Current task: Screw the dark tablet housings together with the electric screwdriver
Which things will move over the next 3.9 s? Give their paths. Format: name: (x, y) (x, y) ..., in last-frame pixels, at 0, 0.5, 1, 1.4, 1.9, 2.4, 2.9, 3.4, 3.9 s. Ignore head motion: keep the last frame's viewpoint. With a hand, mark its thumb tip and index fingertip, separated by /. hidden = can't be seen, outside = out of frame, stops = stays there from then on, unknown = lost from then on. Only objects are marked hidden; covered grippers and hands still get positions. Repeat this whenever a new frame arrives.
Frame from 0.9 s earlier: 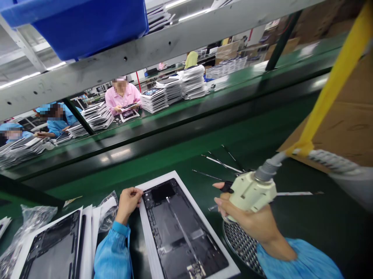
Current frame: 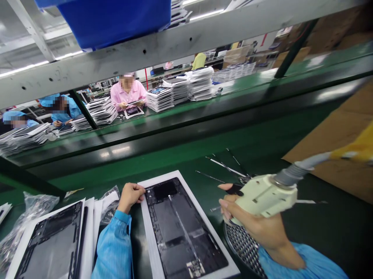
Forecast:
cream electric screwdriver: (265, 198) (163, 167) (150, 167) (149, 168) (147, 168) (147, 169) (146, 169) (155, 167) (225, 180)
left hand: (144, 190)/(144, 191) (147, 189)/(147, 193) (150, 189)/(147, 195) (150, 188)/(148, 196) (150, 189)/(146, 195) (150, 190)/(147, 196) (151, 190)/(147, 195) (151, 191)/(148, 194) (148, 184)/(142, 182)
right hand: (221, 196)/(224, 189) (143, 179)/(147, 171) (137, 176)/(140, 170) (135, 177)/(139, 171) (134, 178)/(138, 173) (134, 179)/(139, 175) (133, 180)/(139, 176) (138, 176)/(144, 169) (192, 188)/(198, 179)

